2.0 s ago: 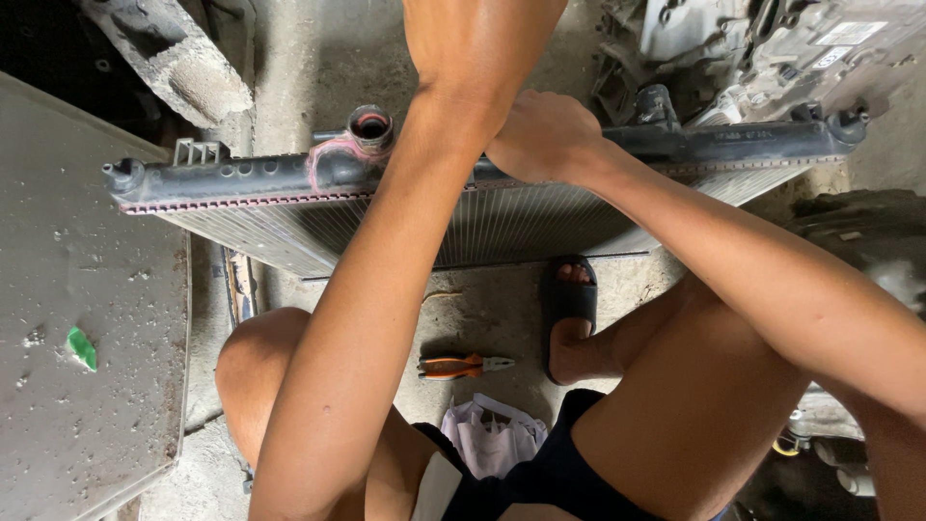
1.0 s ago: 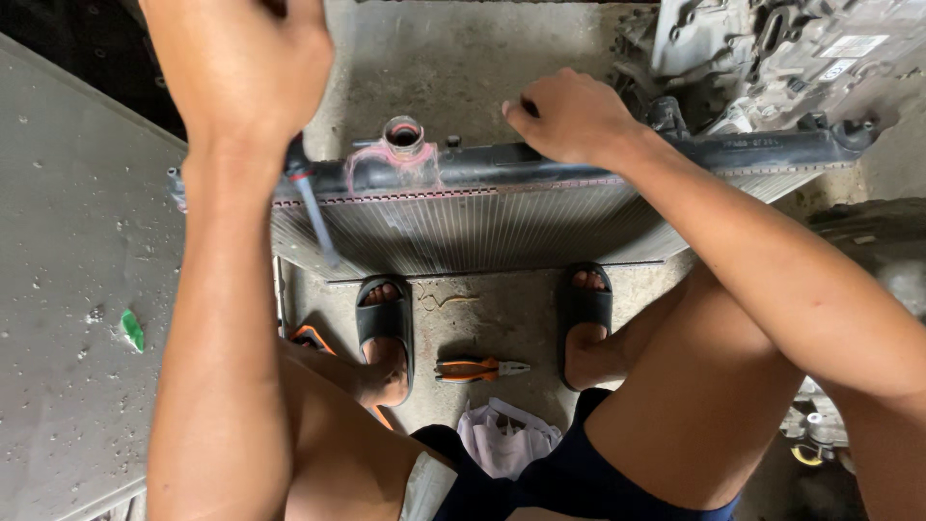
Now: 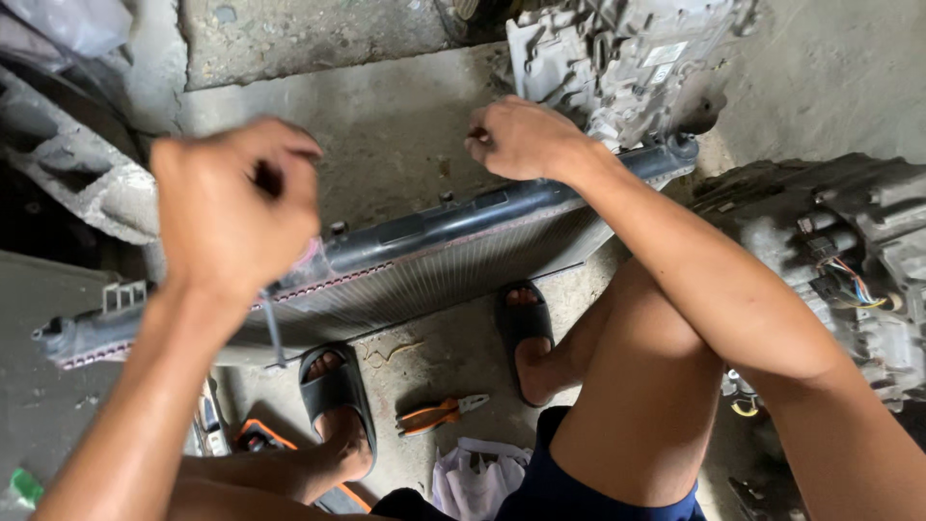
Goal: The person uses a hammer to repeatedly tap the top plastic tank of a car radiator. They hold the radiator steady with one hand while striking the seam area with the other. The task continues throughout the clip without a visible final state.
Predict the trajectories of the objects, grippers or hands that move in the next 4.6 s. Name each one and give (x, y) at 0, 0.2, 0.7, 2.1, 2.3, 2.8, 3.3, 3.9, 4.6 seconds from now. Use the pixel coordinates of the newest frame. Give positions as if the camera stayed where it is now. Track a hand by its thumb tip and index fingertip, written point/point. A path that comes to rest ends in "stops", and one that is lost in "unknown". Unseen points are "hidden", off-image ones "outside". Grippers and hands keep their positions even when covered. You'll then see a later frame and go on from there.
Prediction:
screwdriver with black and red handle and metal cap: (266, 289) (309, 244) (385, 202) (400, 252) (389, 226) (362, 145) (372, 150) (344, 184) (371, 218)
left hand: (288, 154)/(308, 140) (327, 193)/(350, 181) (316, 169)/(272, 86) (371, 241)/(341, 200) (382, 237)/(342, 197) (385, 235)/(343, 202) (389, 238)/(352, 199) (367, 250)/(331, 215) (354, 254)/(345, 194)
right hand: (469, 143)/(476, 137) (429, 195)/(410, 173) (384, 253)/(382, 216) (413, 266)/(371, 236) (375, 250)/(364, 216) (346, 191)/(348, 148) (322, 164)/(347, 190) (268, 161)/(330, 220) (372, 191)/(325, 206)

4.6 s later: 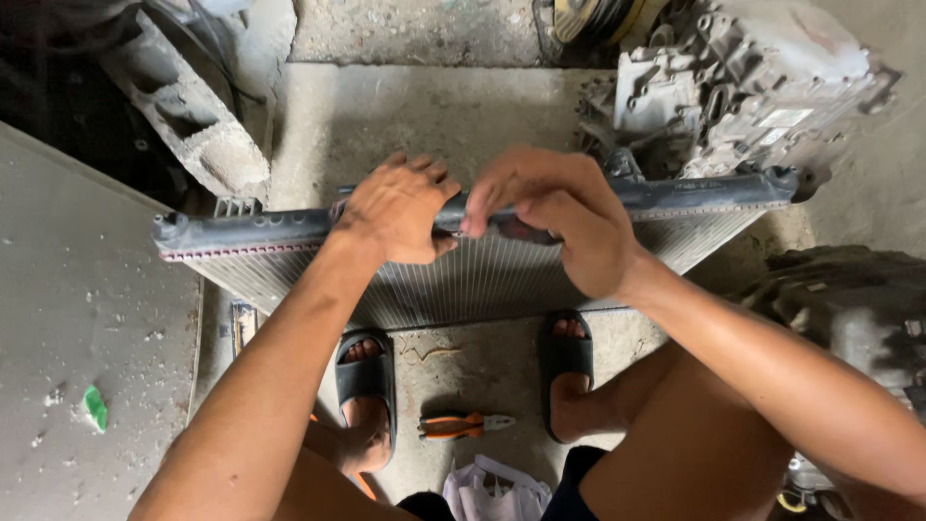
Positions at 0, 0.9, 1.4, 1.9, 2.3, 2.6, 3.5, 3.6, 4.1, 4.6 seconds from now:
screwdriver with black and red handle and metal cap: (524, 229) (547, 241) (515, 226) (495, 251) (508, 228) (510, 169) (504, 165) (506, 154) (496, 157) (427, 178)
left hand: (445, 250)/(447, 191) (458, 255)/(443, 198) (457, 251)/(442, 197) (468, 248)/(450, 202) (473, 247)/(447, 201) (477, 251)/(445, 209) (477, 245)/(448, 198) (476, 246)/(455, 198) (513, 199)/(500, 176) (490, 176)/(482, 200)
right hand: (533, 204)/(482, 208) (564, 200)/(531, 257) (523, 183)/(501, 247) (496, 207)/(485, 261) (509, 186)/(496, 250) (521, 105)/(509, 180) (508, 102)/(503, 175) (510, 74)/(509, 148) (489, 76)/(478, 160) (499, 187)/(510, 189)

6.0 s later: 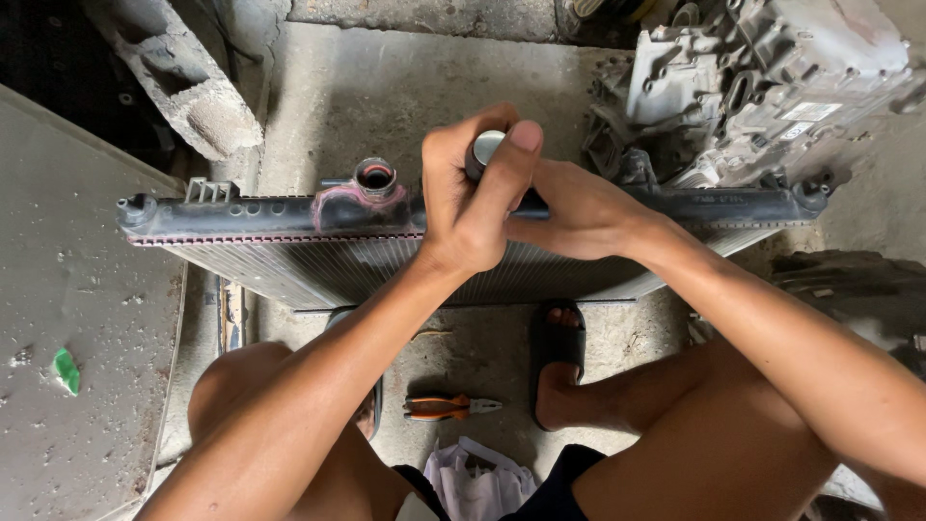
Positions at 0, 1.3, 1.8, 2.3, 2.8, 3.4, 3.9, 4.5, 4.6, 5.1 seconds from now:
screwdriver with black and red handle and metal cap: (485, 156) (499, 250) (503, 310) (541, 284) (515, 257) (506, 182) (507, 108) (509, 223) (534, 265) (560, 265)
left hand: (529, 129)/(511, 182) (544, 237)/(530, 240) (547, 316)/(524, 305) (583, 282)/(554, 284) (561, 247)/(541, 259) (545, 155)/(534, 185) (546, 73)/(532, 145) (553, 205)/(542, 210) (580, 255)/(552, 256) (609, 265)/(572, 264)
right hand: (496, 233)/(503, 182) (506, 228)/(498, 182) (514, 209)/(502, 175) (511, 196)/(512, 178) (509, 204)/(507, 178) (510, 213)/(521, 210) (510, 216)/(524, 213) (513, 216)/(522, 198) (509, 208)/(505, 178) (498, 223)/(506, 188)

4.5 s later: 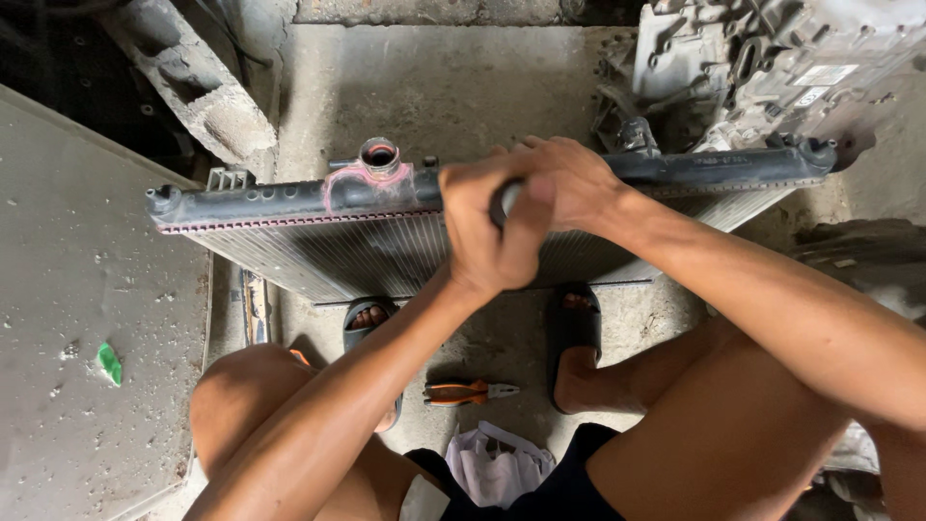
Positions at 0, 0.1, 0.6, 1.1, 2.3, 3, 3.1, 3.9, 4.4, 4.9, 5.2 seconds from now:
screwdriver with black and red handle and metal cap: (506, 203) (533, 243) (560, 242) (511, 107) (454, 183) (475, 296) (493, 310) (460, 234) (440, 148) (437, 110) (432, 92)
left hand: (546, 181)/(539, 188) (576, 229)/(552, 234) (607, 239)/(572, 241) (548, 72)/(545, 106) (477, 160)/(496, 190) (489, 306)/(495, 284) (518, 322)/(512, 295) (473, 233)/(490, 231) (409, 111)/(456, 165) (427, 66)/(467, 128) (445, 49)/(475, 116)
right hand: (518, 200)/(526, 182) (514, 192)/(508, 163) (504, 208)/(510, 172) (507, 201)/(523, 186) (502, 197)/(517, 161) (481, 226)/(492, 144) (469, 227)/(499, 158) (510, 191)/(519, 166) (478, 220)/(507, 172) (477, 214)/(511, 172) (481, 210)/(522, 187)

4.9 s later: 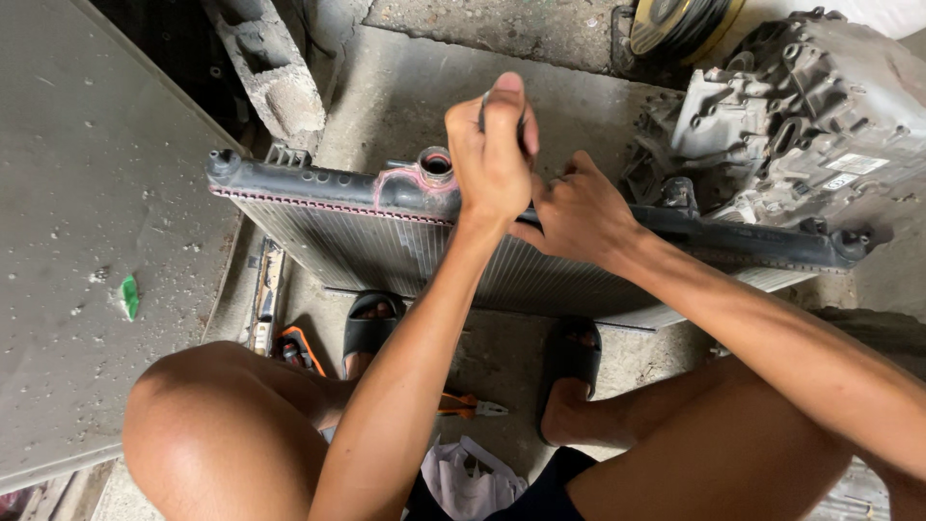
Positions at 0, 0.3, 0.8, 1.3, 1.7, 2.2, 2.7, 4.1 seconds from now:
screwdriver with black and red handle and metal cap: (503, 123) (503, 105) (509, 99) (525, 164) (500, 175) (538, 263) (526, 139) (494, 259)
left hand: (506, 81)/(525, 145) (526, 70)/(536, 136) (532, 70)/(541, 134) (546, 131)/(556, 191) (524, 150)/(535, 198) (569, 263)/(556, 261) (556, 116)/(556, 169) (507, 258)/(517, 262)
right hand: (508, 230)/(548, 199) (513, 227)/(555, 215) (518, 215)/(550, 210) (537, 234)/(555, 228) (540, 226)/(555, 216) (539, 245)/(540, 185) (538, 228)/(555, 232) (516, 196)/(534, 186)

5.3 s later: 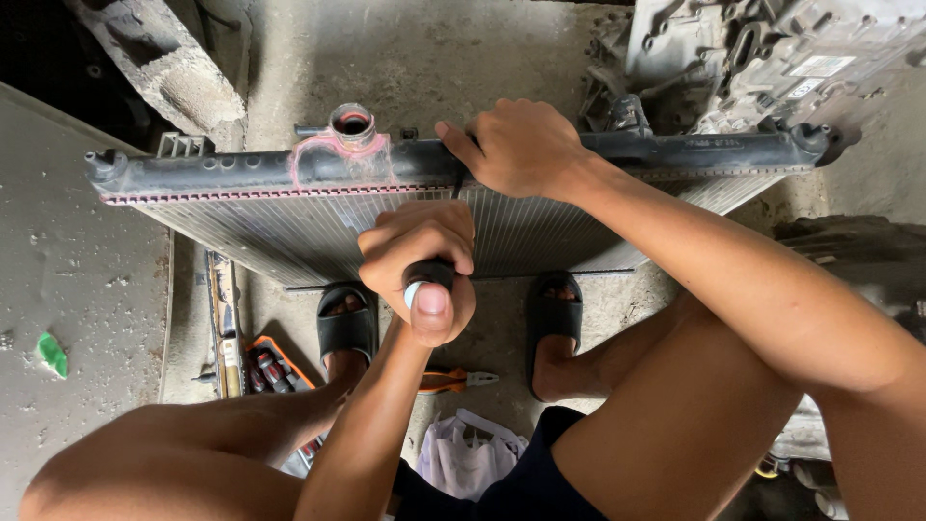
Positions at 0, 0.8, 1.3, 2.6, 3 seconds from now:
screwdriver with black and red handle and metal cap: (430, 275) (522, 249) (454, 125) (359, 297) (375, 285)
left hand: (438, 278)/(459, 262) (558, 238)/(534, 228) (490, 99)/(487, 146) (317, 331)/(380, 285) (355, 306)/(416, 275)
right hand: (440, 131)/(506, 175) (446, 140)/(499, 185) (464, 191)/(482, 188) (450, 145)/(503, 188) (461, 150)/(511, 186)

